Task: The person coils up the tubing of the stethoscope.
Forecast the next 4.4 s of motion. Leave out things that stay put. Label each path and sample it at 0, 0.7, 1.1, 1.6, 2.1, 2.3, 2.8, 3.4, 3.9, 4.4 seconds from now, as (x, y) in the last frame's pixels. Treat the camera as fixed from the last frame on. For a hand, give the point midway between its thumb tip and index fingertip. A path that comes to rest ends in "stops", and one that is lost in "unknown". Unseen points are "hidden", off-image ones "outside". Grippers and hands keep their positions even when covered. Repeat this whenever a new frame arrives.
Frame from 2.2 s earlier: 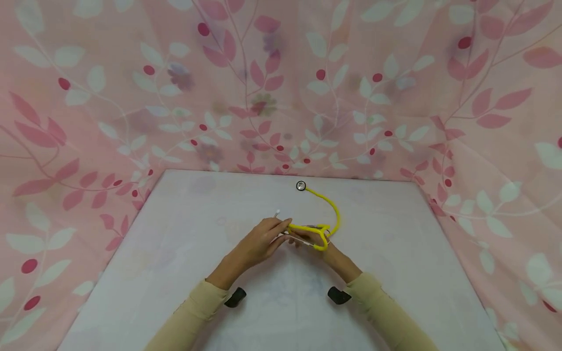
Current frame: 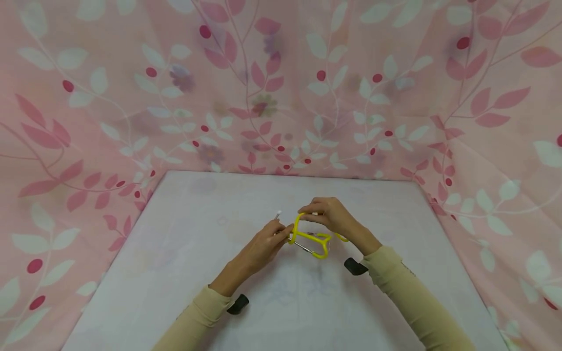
yellow stethoscope: (311, 237) (310, 226) (303, 217) (297, 213) (293, 220) (291, 227) (301, 230) (305, 228) (300, 218) (289, 213)
left hand: (289, 236) (287, 225) (279, 218) (275, 215) (273, 221) (275, 224) (283, 233) (287, 228) (281, 219) (273, 213)
right hand: (299, 219) (289, 227) (282, 234) (282, 245) (289, 242) (290, 229) (298, 212) (299, 218) (289, 227) (284, 244)

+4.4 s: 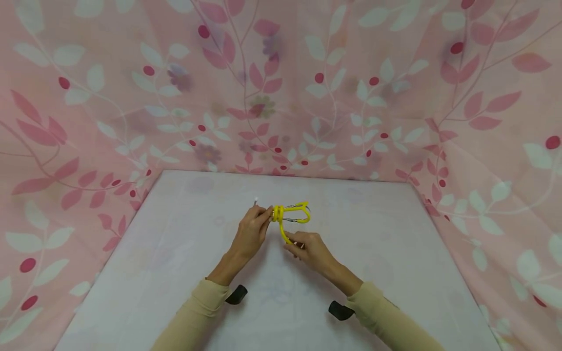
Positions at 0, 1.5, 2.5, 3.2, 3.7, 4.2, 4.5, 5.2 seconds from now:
yellow stethoscope: (286, 213) (295, 235) (299, 226) (294, 219) (288, 218) (288, 222) (288, 225) (291, 224)
left hand: (270, 213) (279, 237) (282, 226) (277, 218) (272, 218) (272, 222) (274, 224) (279, 224)
right hand: (281, 244) (297, 220) (294, 228) (290, 236) (289, 253) (292, 247) (289, 244) (292, 240)

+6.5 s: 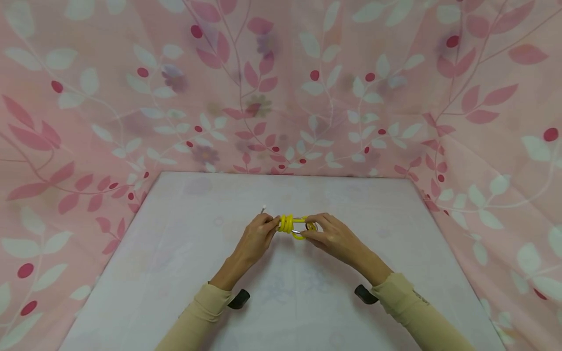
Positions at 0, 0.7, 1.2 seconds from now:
right hand: (303, 240) (301, 233) (306, 228)

